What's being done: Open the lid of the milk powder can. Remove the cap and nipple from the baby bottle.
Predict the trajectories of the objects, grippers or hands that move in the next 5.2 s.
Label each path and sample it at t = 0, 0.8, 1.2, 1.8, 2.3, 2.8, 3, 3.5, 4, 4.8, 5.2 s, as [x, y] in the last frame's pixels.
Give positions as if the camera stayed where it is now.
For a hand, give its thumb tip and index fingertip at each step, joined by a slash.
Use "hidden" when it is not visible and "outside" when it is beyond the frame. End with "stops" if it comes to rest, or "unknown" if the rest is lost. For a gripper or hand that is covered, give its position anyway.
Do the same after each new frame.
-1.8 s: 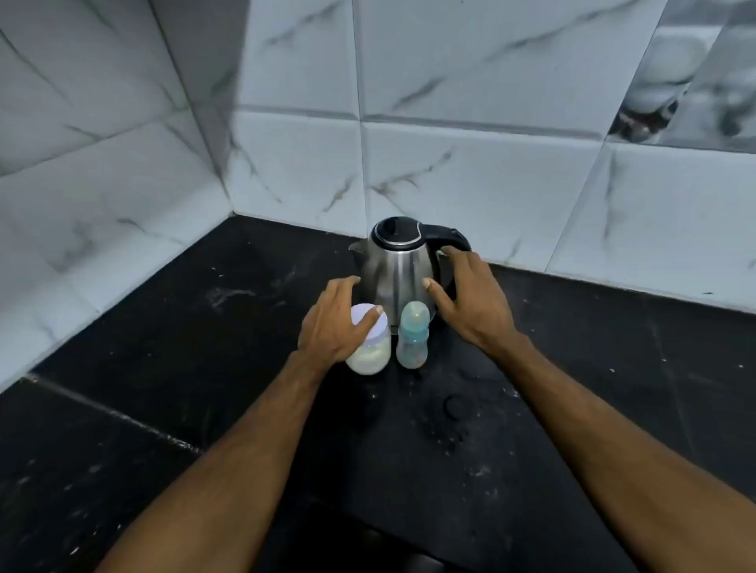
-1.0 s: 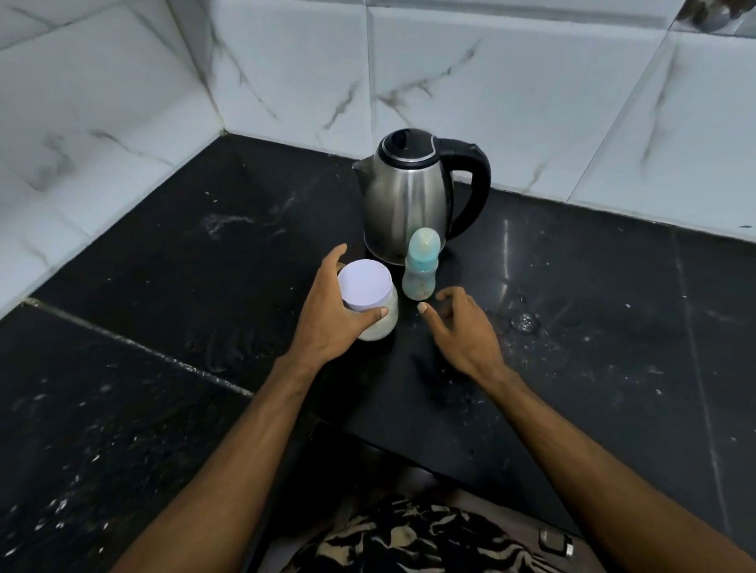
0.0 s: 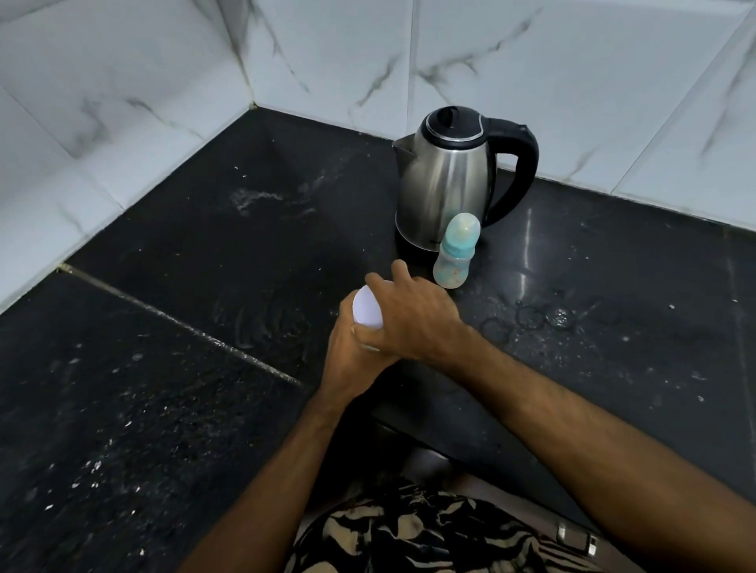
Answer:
lavender jar lid: [376, 306] [376, 314] [376, 314] [377, 318] [376, 315] [377, 315] [378, 308] [376, 310] [447, 331] [441, 383] [441, 383]
left hand: [418, 342]/[375, 285] [403, 355]/[381, 295] [400, 355]/[377, 297] [396, 357]/[378, 307] [397, 343]/[375, 312] [407, 368]/[384, 330] [396, 368]/[390, 307] [404, 362]/[382, 303] [401, 363]/[386, 294] [405, 317]/[365, 255] [426, 277]/[390, 223]
right hand: [355, 334]/[364, 273] [364, 339]/[349, 286] [367, 342]/[345, 287] [376, 350]/[345, 311] [371, 348]/[346, 295] [394, 360]/[333, 298] [360, 330]/[367, 272] [367, 338]/[349, 281] [433, 356]/[455, 312] [446, 362]/[464, 312] [449, 256]/[471, 212]

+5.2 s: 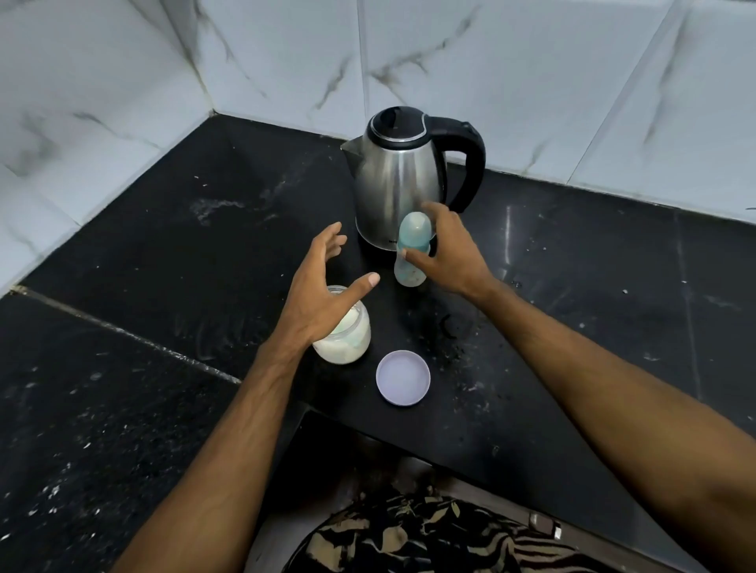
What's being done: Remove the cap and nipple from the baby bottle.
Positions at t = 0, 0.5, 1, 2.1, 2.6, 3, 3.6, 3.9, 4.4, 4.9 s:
baby bottle body: [410, 269] [440, 285] [462, 318] stops
clear dome bottle cap: [415, 229] [451, 241] [477, 287] [566, 283] stops
nipple with teal ring: [413, 243] [447, 256] [471, 301] [469, 298] [471, 295] stops
left hand: [376, 278]/[340, 226] [430, 280]/[407, 221] [484, 330]/[468, 282] [482, 331]/[468, 288] [488, 329]/[476, 290] [476, 332]/[470, 291] stops
right hand: [403, 255]/[423, 210] [435, 269]/[449, 230] [461, 311]/[471, 270] [545, 292]/[568, 272] [492, 285]/[513, 255] [452, 311]/[474, 267] [450, 309]/[479, 266] [459, 322]/[472, 259] [452, 307]/[478, 257] [460, 313]/[468, 256]

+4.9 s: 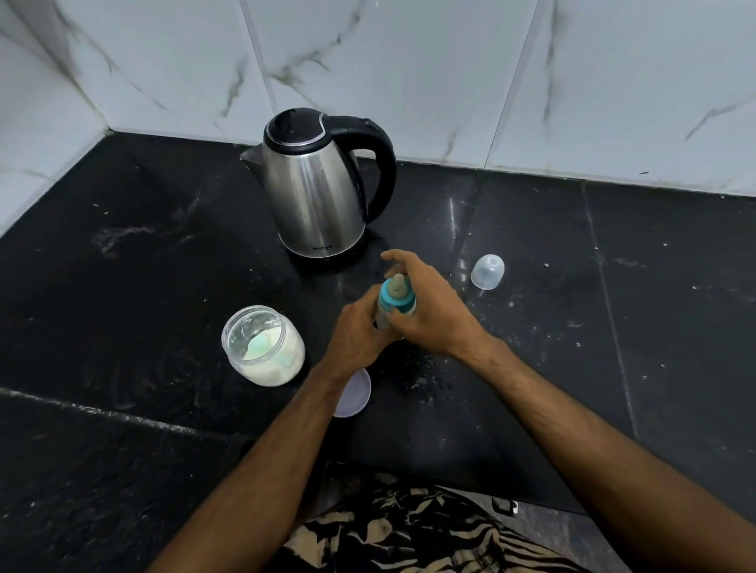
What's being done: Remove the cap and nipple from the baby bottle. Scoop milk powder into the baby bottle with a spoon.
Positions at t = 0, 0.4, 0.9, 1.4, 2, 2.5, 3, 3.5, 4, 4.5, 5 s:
nipple with teal ring: [398, 293] [398, 292] [413, 278] [515, 301] [520, 315] [507, 316] [508, 315] [506, 339] stops
left hand: [408, 325]/[398, 288] [411, 323]/[399, 287] [413, 327]/[402, 290] [410, 329]/[404, 293] [411, 329]/[403, 292] [410, 330]/[401, 292] [409, 331]/[397, 292] [395, 338]/[365, 282] [292, 331]/[262, 291] [298, 371]/[248, 318] [304, 381]/[246, 328]
right hand: [386, 314]/[387, 255] [382, 310]/[389, 249] [402, 296]/[403, 250] [504, 320]/[505, 289] [507, 336]/[512, 291] [496, 336]/[501, 292] [492, 339]/[502, 288] [490, 272]/[508, 251] [421, 297]/[431, 290] [323, 330]/[324, 324] [267, 366]/[292, 373]

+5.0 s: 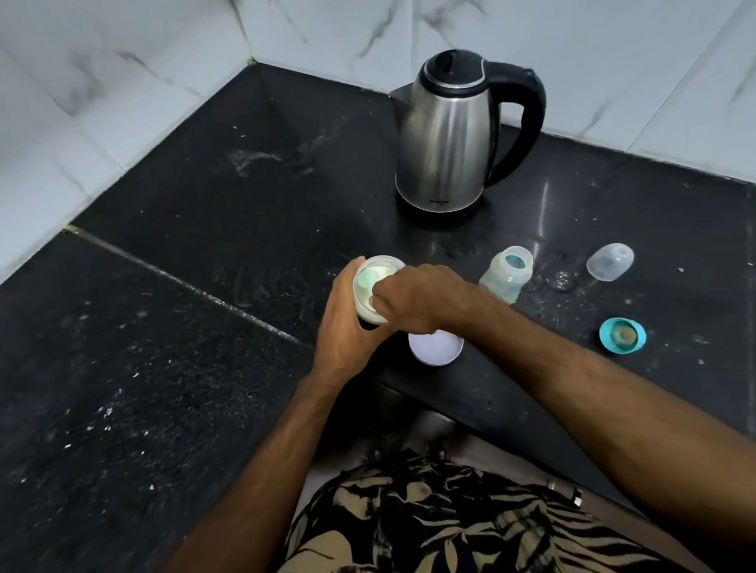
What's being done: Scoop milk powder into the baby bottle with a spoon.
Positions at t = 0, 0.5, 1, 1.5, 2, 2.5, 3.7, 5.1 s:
mint green scoop: [371, 280] [366, 288] [361, 294] [360, 300] [365, 288] [363, 282] [370, 296] [478, 205]
left hand: [408, 320]/[364, 260] [404, 318]/[363, 262] [404, 314]/[364, 266] [403, 317]/[360, 261] [401, 321]/[355, 261] [402, 318]/[355, 258] [402, 318]/[357, 259] [449, 251]/[404, 185]
right hand: [380, 297]/[399, 310] [386, 288]/[381, 284] [369, 278]/[360, 269] [369, 290]/[359, 278] [387, 275]/[375, 272] [388, 266]/[375, 264] [381, 282]/[364, 282] [518, 205]/[517, 194]

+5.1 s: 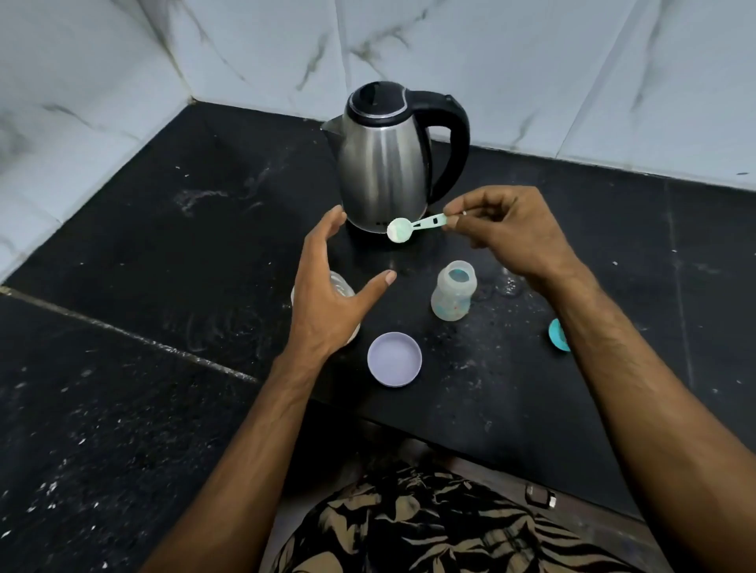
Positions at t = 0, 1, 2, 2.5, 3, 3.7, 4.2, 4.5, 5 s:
mint green scoop: [413, 227] [480, 265] [463, 272] [463, 271] [462, 273] [482, 252] [367, 264] [321, 290] [321, 307]
left hand: [390, 275]/[339, 215] [473, 302]/[448, 267] [473, 300]/[450, 268] [473, 301]/[449, 266] [473, 302]/[450, 268] [465, 318]/[437, 271] [417, 343]/[399, 302] [407, 341]/[381, 309] [403, 345]/[385, 324]
right hand: [449, 224]/[446, 214] [514, 260]/[509, 256] [488, 277]/[470, 268] [480, 272]/[463, 261] [475, 273]/[462, 267] [515, 241]/[516, 230] [398, 250]/[396, 241] [343, 268]/[338, 264] [330, 289]/[326, 293]

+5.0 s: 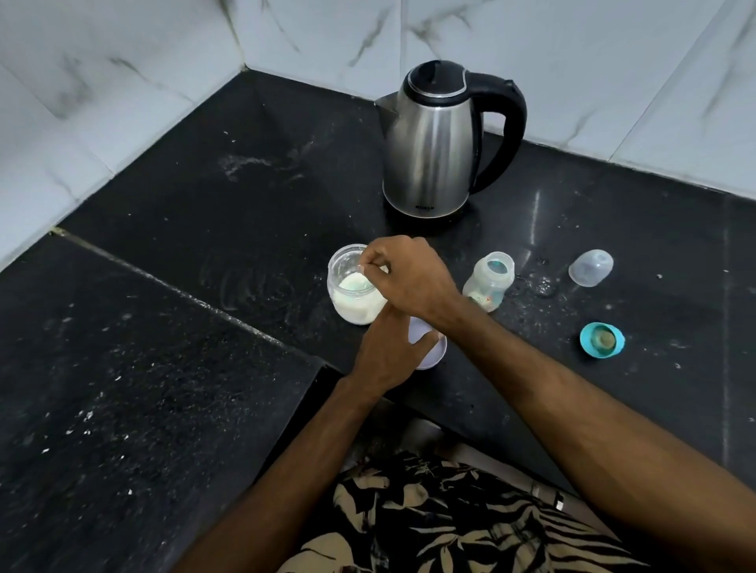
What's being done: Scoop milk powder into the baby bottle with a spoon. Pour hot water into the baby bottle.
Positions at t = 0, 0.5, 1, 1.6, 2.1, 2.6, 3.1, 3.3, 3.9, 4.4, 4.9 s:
steel electric kettle: [430, 141] [430, 141] [430, 141] [434, 147] [438, 146] [452, 132] [547, 131] [586, 149] [647, 216] [663, 248] [660, 252]
left hand: [428, 330]/[412, 307] [453, 311]/[436, 269] [494, 268]/[468, 224] [511, 297]/[482, 237] [505, 296]/[494, 260] [506, 294]/[497, 259] [498, 302]/[478, 261] [502, 307]/[480, 257] [503, 304]/[483, 260] [495, 292]/[483, 263] [496, 292]/[481, 265]
right hand: [366, 264]/[362, 267] [432, 217]/[434, 229] [512, 159]/[510, 166] [490, 90]/[504, 100] [482, 94]/[510, 133] [514, 69]/[529, 121] [662, 37]/[667, 105] [718, 55]/[721, 117] outside outside [716, 168]/outside

